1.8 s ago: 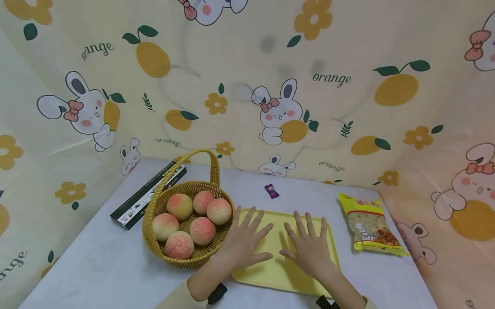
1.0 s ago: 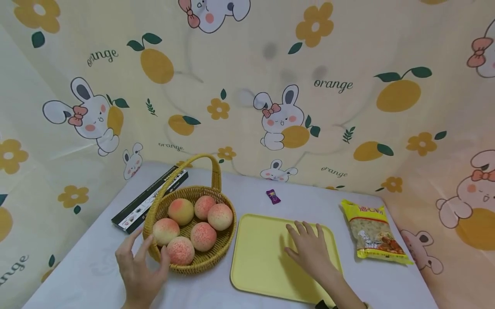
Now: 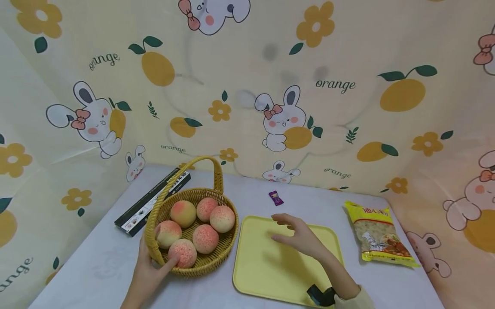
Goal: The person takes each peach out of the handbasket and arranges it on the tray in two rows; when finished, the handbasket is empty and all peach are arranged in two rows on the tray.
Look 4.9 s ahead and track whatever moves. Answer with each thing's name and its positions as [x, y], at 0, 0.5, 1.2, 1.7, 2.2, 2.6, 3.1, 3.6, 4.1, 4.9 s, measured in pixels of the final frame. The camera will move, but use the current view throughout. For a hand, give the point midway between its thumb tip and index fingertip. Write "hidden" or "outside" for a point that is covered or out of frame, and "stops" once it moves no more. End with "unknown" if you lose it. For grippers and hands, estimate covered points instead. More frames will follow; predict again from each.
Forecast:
pink and yellow peach: [222, 219] [222, 219] [221, 220] [221, 221] [221, 221] [220, 217] [224, 212] [249, 209] [263, 221] [264, 226]
right hand: [276, 226] [246, 216] [220, 224] [223, 224] [223, 223] [222, 218] [226, 210] [251, 208] [264, 220] [262, 223]

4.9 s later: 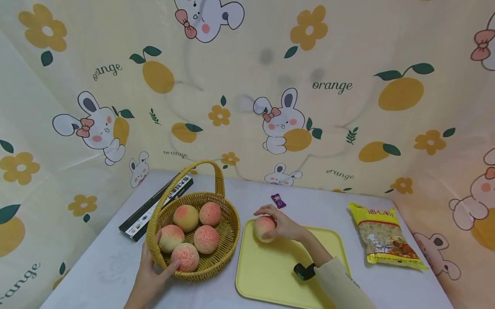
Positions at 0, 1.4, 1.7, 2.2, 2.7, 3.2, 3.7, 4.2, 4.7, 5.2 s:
pink and yellow peach: [210, 214] [210, 214] [210, 214] [210, 214] [210, 215] [211, 217] [210, 217] [209, 211] [229, 207] [265, 212]
right hand: [263, 225] [246, 209] [223, 203] [209, 203] [207, 207] [210, 215] [209, 218] [210, 208] [228, 205] [265, 208]

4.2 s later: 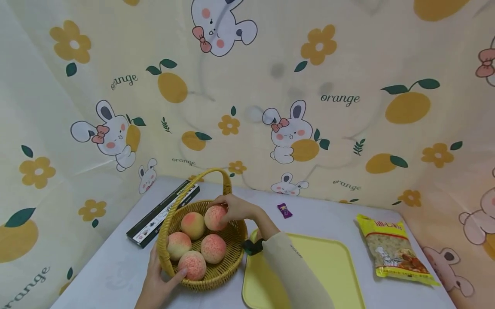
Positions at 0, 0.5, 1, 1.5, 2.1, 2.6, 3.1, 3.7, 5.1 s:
pink and yellow peach: [216, 218] [236, 214] [273, 220] [293, 227] [301, 238] [303, 242] stops
right hand: [218, 215] [236, 212] [273, 216] [294, 225] [302, 233] [304, 237] [304, 239] [302, 241] [272, 217]

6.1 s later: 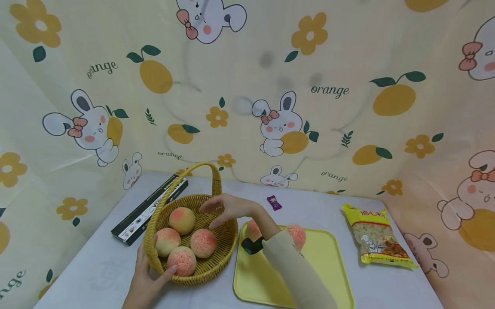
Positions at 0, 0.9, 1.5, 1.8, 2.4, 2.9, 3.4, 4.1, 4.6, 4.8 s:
pink and yellow peach: [203, 243] [203, 243] [203, 244] [203, 243] [201, 239] [210, 221] [258, 211] [312, 224] [326, 240] [325, 243]
right hand: [209, 218] [201, 234] [202, 242] [203, 242] [201, 237] [210, 218] [258, 209] [313, 220] [326, 233] [326, 236]

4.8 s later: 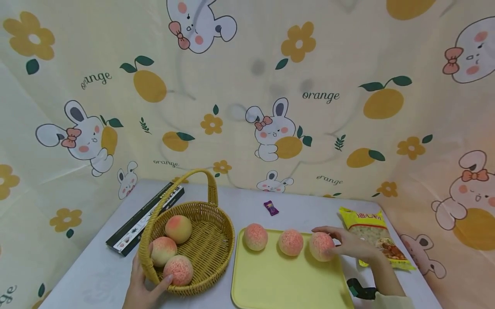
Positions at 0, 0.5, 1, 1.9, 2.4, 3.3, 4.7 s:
right hand: [322, 240] [322, 243] [322, 244] [319, 230] [291, 215] [220, 227] [179, 257]

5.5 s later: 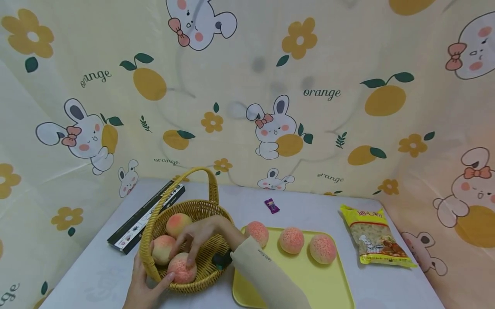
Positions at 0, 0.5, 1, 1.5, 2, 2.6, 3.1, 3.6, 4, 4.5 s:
pink and yellow peach: [183, 269] [184, 269] [187, 269] [188, 269] [188, 266] [199, 245] [232, 239] [256, 265] [259, 275] [258, 278]
right hand: [184, 261] [186, 263] [187, 268] [188, 268] [189, 262] [202, 238] [235, 234] [260, 261] [263, 270] [263, 273]

